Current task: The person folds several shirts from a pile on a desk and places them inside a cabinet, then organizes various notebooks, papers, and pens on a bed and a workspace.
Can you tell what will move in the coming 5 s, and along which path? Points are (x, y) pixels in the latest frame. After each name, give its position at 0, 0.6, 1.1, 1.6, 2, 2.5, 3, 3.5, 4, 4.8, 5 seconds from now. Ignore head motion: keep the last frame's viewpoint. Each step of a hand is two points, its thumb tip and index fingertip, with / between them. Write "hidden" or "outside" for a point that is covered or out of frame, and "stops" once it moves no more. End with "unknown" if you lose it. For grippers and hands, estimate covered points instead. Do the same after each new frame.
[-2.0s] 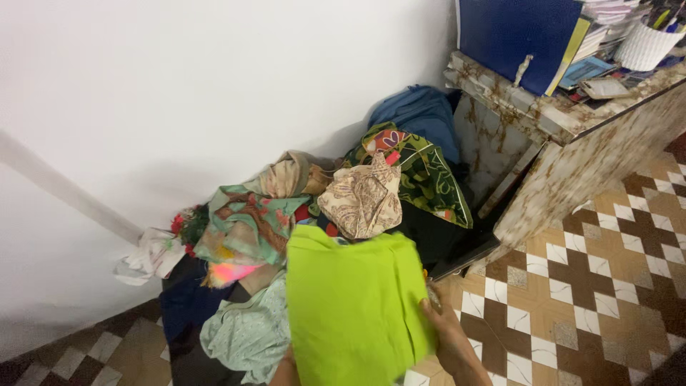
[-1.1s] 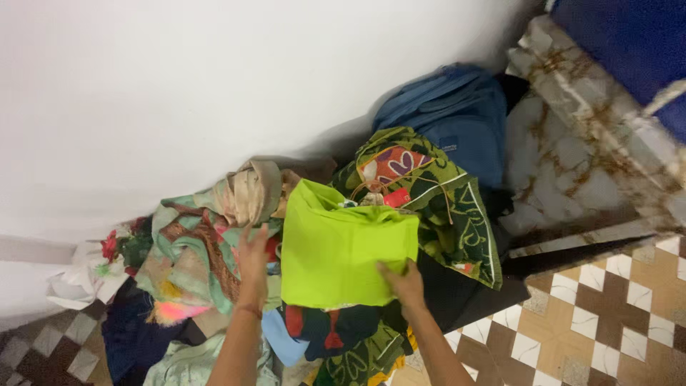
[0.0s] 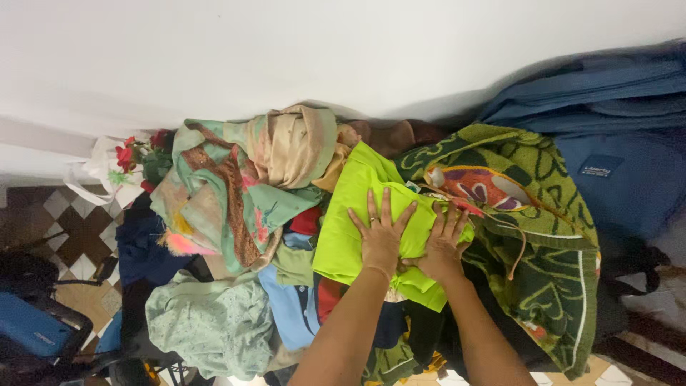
pale mint patterned shirt: (209, 322) (209, 322) (209, 322) (181, 323) (167, 327) (130, 338) stops
green and beige floral scarf: (247, 188) (247, 188) (247, 188) (247, 188) (247, 188) (247, 188) (237, 187) (189, 208) (159, 270) (144, 261) (144, 261)
left hand: (396, 249)/(415, 201) (377, 311)/(385, 275) (263, 355)/(282, 339) (160, 311)/(153, 298) (167, 289)/(174, 282) (237, 252)/(239, 252) (222, 229)/(218, 231) (239, 221)/(259, 198) (151, 296)/(153, 279) (241, 282)/(250, 273) (284, 292)/(292, 273)
right hand: (401, 265)/(438, 203) (411, 259)/(450, 231) (330, 336)/(368, 309) (258, 344)/(274, 311) (250, 313)/(259, 285) (264, 285)/(288, 259) (269, 205)/(297, 189) (124, 343)/(130, 310) (215, 297)/(221, 255) (358, 320)/(362, 304) (407, 353)/(413, 337)

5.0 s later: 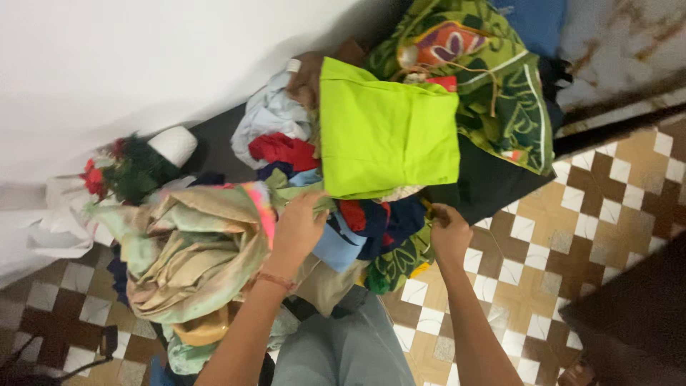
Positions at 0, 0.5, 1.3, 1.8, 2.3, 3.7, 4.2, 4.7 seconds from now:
lime green folded shirt: (386, 131) (388, 124) (394, 106) (231, 158) (239, 273) outside outside outside
cream paisley garment: hidden hidden hidden hidden (293, 376) outside outside outside
left hand: (326, 213)/(325, 194) (386, 187)/(417, 154) (386, 173)/(356, 111) (162, 275)/(152, 243) (217, 298)/(289, 261) outside outside outside
right hand: (435, 219)/(434, 206) (411, 194)/(400, 190) (389, 144)/(398, 138) (279, 195)/(287, 185) (359, 366)/(355, 316) outside outside outside

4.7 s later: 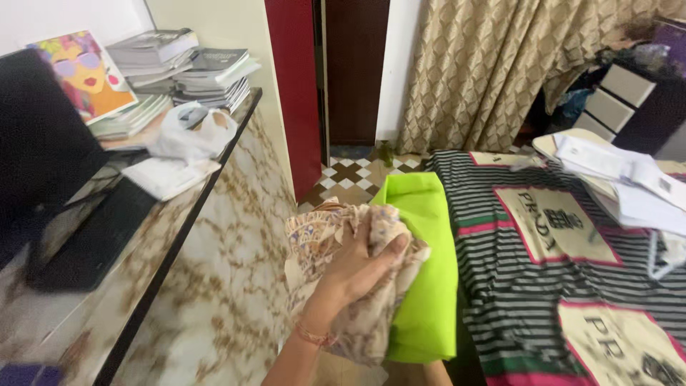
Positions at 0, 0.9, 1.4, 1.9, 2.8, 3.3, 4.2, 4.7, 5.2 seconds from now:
lime green folded shirt: (424, 268) (410, 52) (393, 41) (375, 29) (345, 23) (330, 15) (319, 7) (307, 4) (282, 12)
cream paisley garment: (348, 279) (382, 94) (366, 75) (350, 68) (324, 68) (303, 60) (289, 34) (279, 26) hidden
red metal cabinet door: (322, 91) (322, 91) (322, 91) (302, 3) outside stops
left hand: (402, 239)/(363, 208) (388, 56)/(381, 59) (343, 26)/(336, 38) (300, 31)/(286, 41) (282, 20)/(263, 7) (252, 26)/(237, 9) (292, 28)/(287, 11) (291, 22)/(277, 32) (300, 51)/(281, 43)
right hand: (407, 263)/(392, 250) (402, 111)/(392, 113) (381, 75)/(370, 80) (360, 64)/(350, 71) (333, 57)/(322, 65) (315, 46)/(301, 55) (296, 42)/(284, 51) (294, 31)/(287, 37) (256, 41)/(251, 43)

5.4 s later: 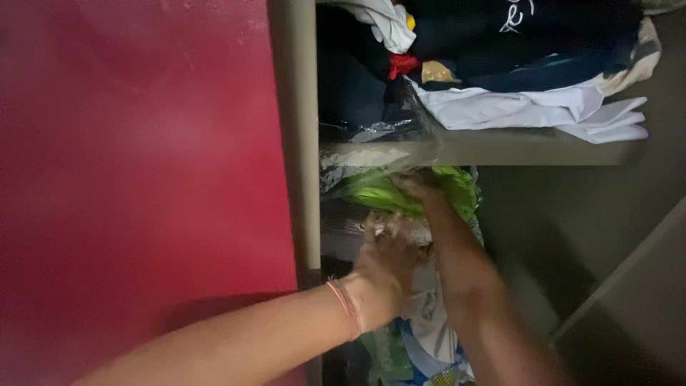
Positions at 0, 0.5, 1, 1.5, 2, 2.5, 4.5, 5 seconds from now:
lime green folded shirt: (413, 191) (395, 169) (402, 192) (437, 174) (416, 155) (416, 155) hidden hidden
cream paisley garment: hidden hidden (391, 215) (401, 194) (414, 168) hidden hidden hidden
red metal cabinet door: (638, 322) (638, 322) (638, 322) (638, 322) (638, 322) hidden (465, 170) (502, 354)
left hand: (415, 295)/(428, 238) (369, 255)/(374, 217) (385, 292)/(394, 256) (397, 235)/(396, 226) (429, 236)/(430, 225) (515, 218)/(512, 167) unknown
right hand: (382, 168)/(403, 160) (372, 211)/(380, 166) (414, 199)/(394, 180) (439, 216)/(432, 171) outside unknown

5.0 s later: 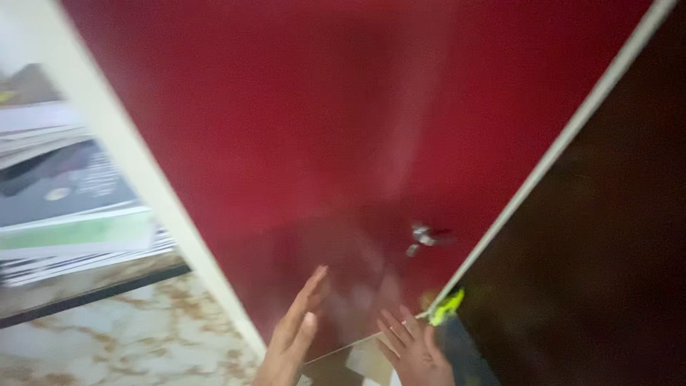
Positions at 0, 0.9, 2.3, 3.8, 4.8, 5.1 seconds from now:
left hand: (313, 315)/(320, 273) (296, 311)/(372, 283) outside unknown
right hand: (434, 323)/(400, 307) (389, 341)/(378, 310) unknown

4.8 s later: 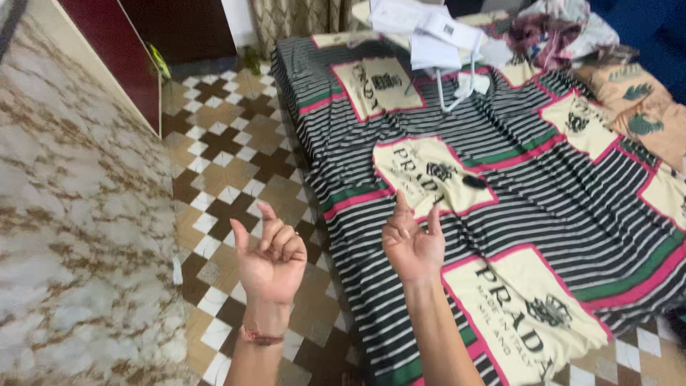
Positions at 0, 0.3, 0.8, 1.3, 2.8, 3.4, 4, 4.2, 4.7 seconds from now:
cream folding lap table: (423, 27) (423, 27) (423, 27) (423, 27) (390, 5) outside stops
NCERT worksheet book: (427, 19) (427, 19) (427, 19) (427, 19) (426, 60) (417, 50) (401, 49) (368, 40) (361, 53)
left hand: (232, 219)/(259, 215) (241, 205)/(274, 189) (228, 129)/(252, 115) (223, 37)/(236, 30) (292, 34)/(298, 29) (332, 43)/(337, 48) (346, 64)/(335, 59) (339, 68)/(331, 66) (332, 65)/(325, 67)
right hand: (436, 205)/(398, 194) (448, 191)/(405, 180) (418, 118)/(381, 111) (392, 55)/(369, 48) (364, 83)/(365, 88) (371, 70)/(367, 73) (422, 48)/(426, 48) (385, 43)/(386, 37) (365, 56)/(387, 47)

